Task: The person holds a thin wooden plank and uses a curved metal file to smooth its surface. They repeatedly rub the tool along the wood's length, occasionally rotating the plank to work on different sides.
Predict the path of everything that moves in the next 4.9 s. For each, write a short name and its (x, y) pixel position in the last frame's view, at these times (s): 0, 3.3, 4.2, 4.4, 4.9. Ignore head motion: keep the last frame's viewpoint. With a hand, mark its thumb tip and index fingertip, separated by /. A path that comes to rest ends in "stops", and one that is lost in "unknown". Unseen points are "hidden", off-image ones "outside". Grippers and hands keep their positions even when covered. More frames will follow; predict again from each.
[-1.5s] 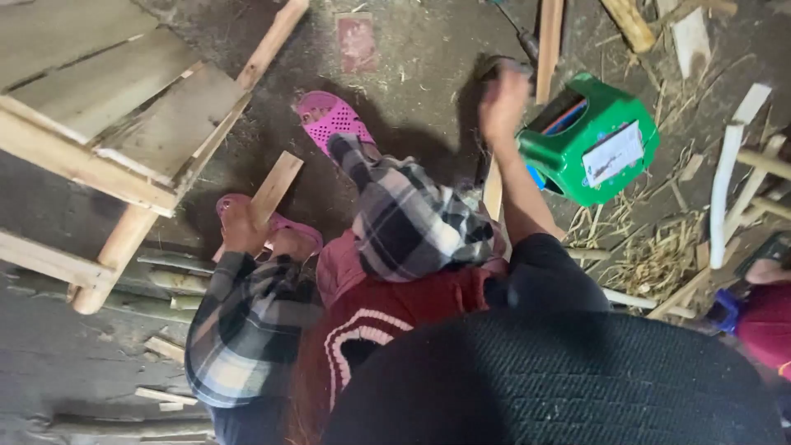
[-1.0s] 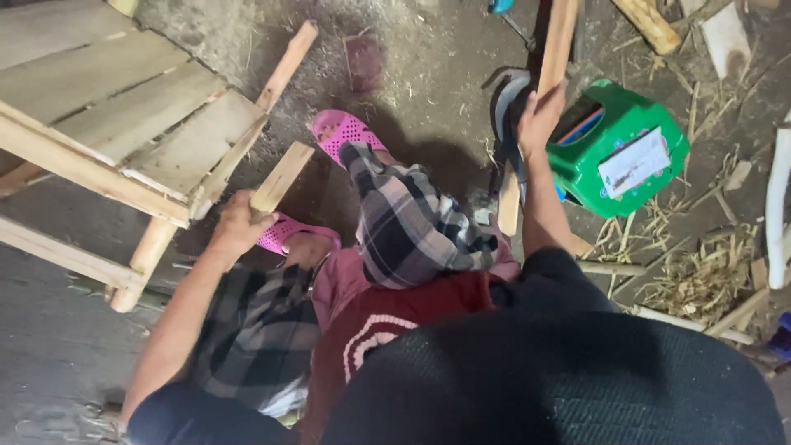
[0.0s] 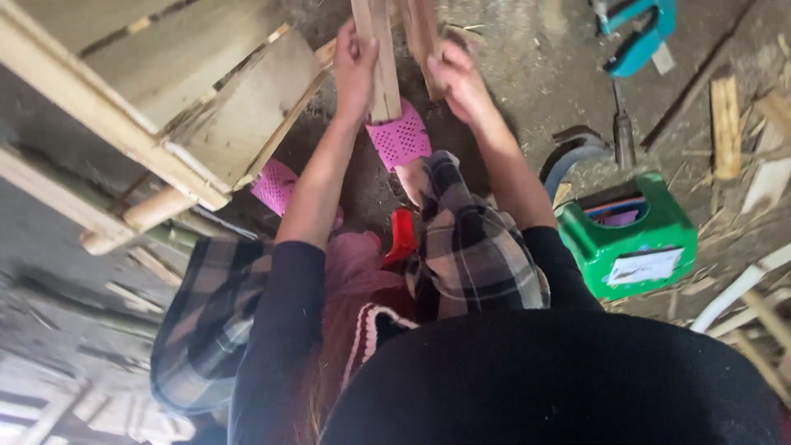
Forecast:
pale flat wooden slat: (378, 56) (358, 135) (419, 76) stops
reddish-brown wooden plank: (423, 40) hidden (508, 41) (537, 49) (548, 17)
curved dark metal blade tool: (556, 167) (556, 167) (571, 166) (566, 172) (594, 146)
left hand: (375, 40)/(361, 18) (352, 165)/(357, 155) (497, 26)/outside (524, 16)/outside outside

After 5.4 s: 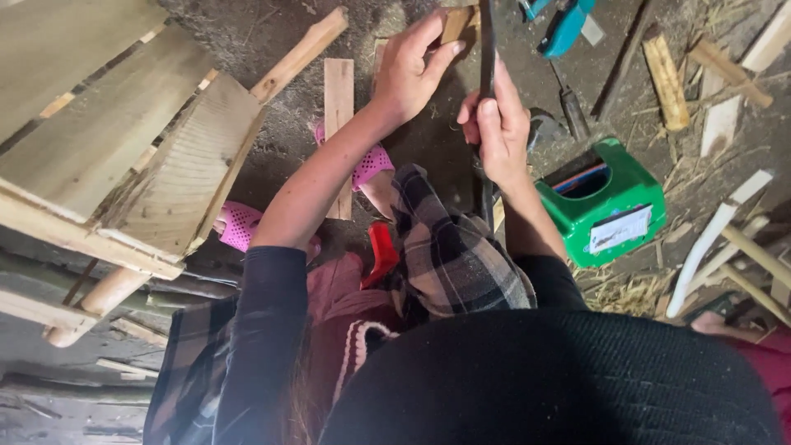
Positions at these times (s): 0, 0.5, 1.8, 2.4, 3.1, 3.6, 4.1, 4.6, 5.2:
reddish-brown wooden plank: (457, 25) (478, 30) (442, 43) (432, 26) (376, 6) (395, 65) (398, 66) (403, 66) (399, 102)
curved dark metal blade tool: (487, 68) (509, 71) (467, 79) (449, 65) (451, 49) (456, 70) (400, 103) (379, 109) (392, 116)
left hand: (458, 41)/(459, 26) (473, 41)/(476, 28) (445, 46)/(444, 30) (411, 39)/(414, 35) (388, 21)/(393, 15) (379, 22)/(383, 19) (397, 20)/(407, 20) (394, 20)/(390, 33) (401, 81)/(416, 87)
right hand: (487, 103)/(494, 50) (502, 103)/(510, 56) (467, 104)/(471, 63) (444, 83)/(447, 51) (453, 71)/(456, 40) (455, 92)/(457, 59) (401, 148)/(405, 130) (391, 155)/(404, 87) (400, 160)/(420, 85)

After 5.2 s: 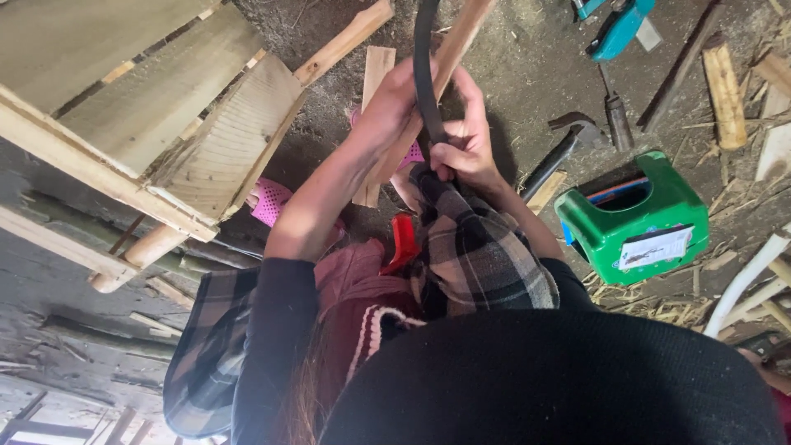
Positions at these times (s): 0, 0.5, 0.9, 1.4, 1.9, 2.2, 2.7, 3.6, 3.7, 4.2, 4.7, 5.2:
reddish-brown wooden plank: (435, 84) (449, 63) (441, 95) (467, 36) (456, 43) (466, 49) (425, 117) (398, 137) (389, 143) (371, 93) (413, 66) (425, 64)
curved dark metal blade tool: (425, 93) (420, 92) (430, 96) (434, 78) (438, 75) (445, 72) (447, 76) (440, 76) (439, 74) (448, 49) (458, 55) (456, 50)
left hand: (439, 62)/(454, 70) (458, 21)/(445, 49) (431, 87)/(446, 87) (467, 1)/(454, 33) (432, 31)/(457, 23) (454, 39)/(463, 27) (413, 114)/(417, 123) (393, 124)/(394, 146) (384, 137)/(376, 157) (362, 138)/(359, 141) (397, 49)/(411, 48) (423, 67)/(429, 66)
right hand: (429, 144)/(459, 69) (425, 143)/(476, 64) (430, 146)/(477, 67) (427, 135)/(477, 59) (434, 135)/(477, 53) (435, 137)/(490, 55) (439, 137)/(490, 56) (431, 130)/(494, 39) (430, 133)/(485, 39) (439, 92)/(432, 43) (433, 92)/(428, 82) (433, 91)/(442, 63)

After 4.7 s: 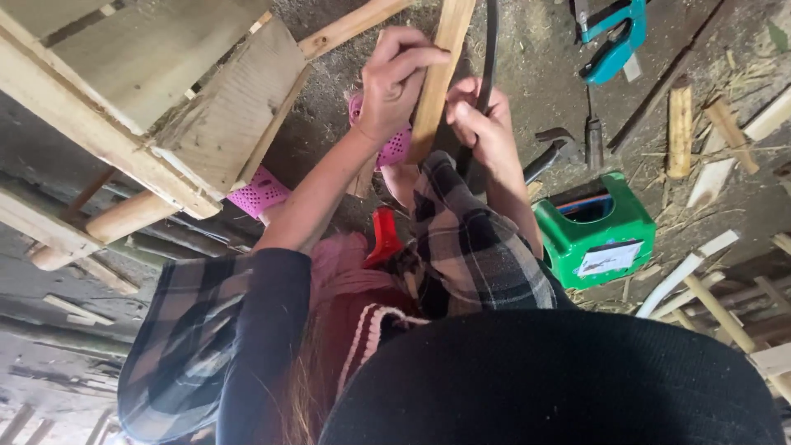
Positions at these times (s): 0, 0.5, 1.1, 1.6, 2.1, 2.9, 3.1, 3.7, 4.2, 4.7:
reddish-brown wooden plank: (441, 74) (445, 73) (451, 60) (456, 49) (458, 52) (474, 84) (468, 73) (484, 83) (481, 91) (483, 82)
curved dark metal blade tool: (487, 72) (486, 67) (459, 75) (455, 74) (456, 77) (467, 97) (460, 89) (467, 104) (467, 108) (464, 102)
left hand: (426, 55)/(444, 57) (443, 76)/(448, 75) unknown
right hand: (459, 103)/(451, 92) (458, 102)/(468, 76) (453, 131)/(465, 65) (451, 126)/(462, 61) (453, 131)/(467, 67) (459, 145)/(485, 79) (451, 139)/(483, 76) (450, 154)/(487, 96) (448, 160)/(475, 114) (453, 153)/(493, 90)

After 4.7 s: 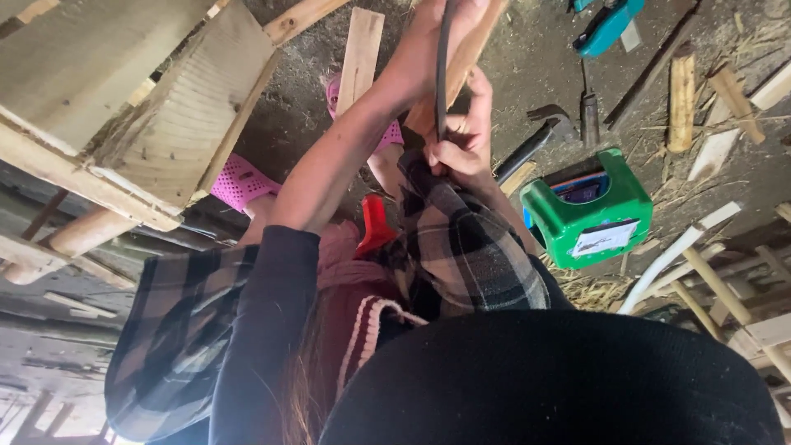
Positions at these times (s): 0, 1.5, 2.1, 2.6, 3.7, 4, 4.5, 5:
reddish-brown wooden plank: (460, 64) (450, 83) (440, 115) (427, 111) (404, 176) (401, 187) (395, 179) (385, 190)
left hand: outside (451, 48)/(457, 67) (427, 118)/(418, 139) (413, 117)/(413, 135) (390, 191)/(400, 200) (392, 197)/(388, 216) (387, 185)/(373, 199) (376, 202)/(375, 214)
right hand: (432, 144)/(472, 73) (437, 152)/(475, 70) (431, 155)/(456, 80) (423, 146)/(454, 64) (433, 150)/(479, 67) (423, 149)/(471, 70) (427, 137)/(472, 60) (427, 148)/(462, 77)

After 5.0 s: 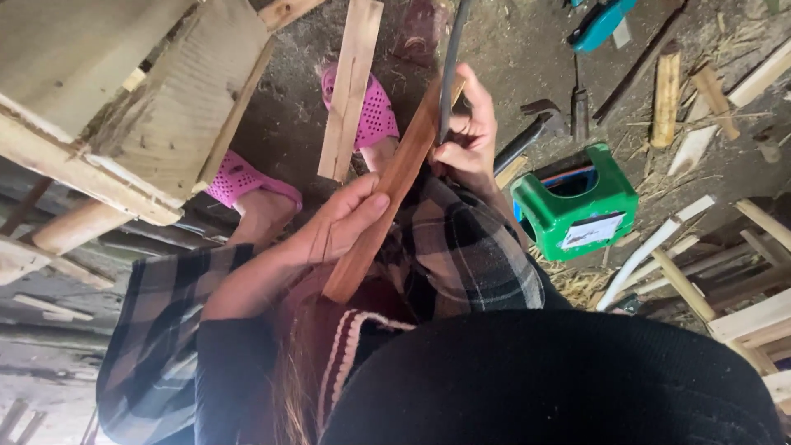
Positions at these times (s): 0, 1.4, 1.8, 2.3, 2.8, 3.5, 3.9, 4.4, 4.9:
reddish-brown wooden plank: (393, 188) (399, 109) (428, 90) (423, 78) (430, 94) (430, 103) (427, 108) stops
curved dark metal blade tool: (445, 94) (491, 48) (465, 43) (495, 48) (438, 76) (442, 80) stops
left hand: (385, 200)/(382, 212) (388, 131)/(369, 145) (417, 106)/(404, 121) (419, 81)/(416, 95) (428, 88)/(427, 100) (429, 95)/(428, 112) (426, 107)/(428, 121) (420, 117)/(412, 134) (414, 126)/(413, 143)
right hand: (430, 146)/(467, 77) (486, 81)/(471, 55) (461, 87)/(463, 25) (492, 84)/(488, 20) (432, 128)/(451, 68) (435, 135)/(453, 71) (434, 137)/(448, 78) (435, 139)/(449, 93) (435, 136)/(449, 94)

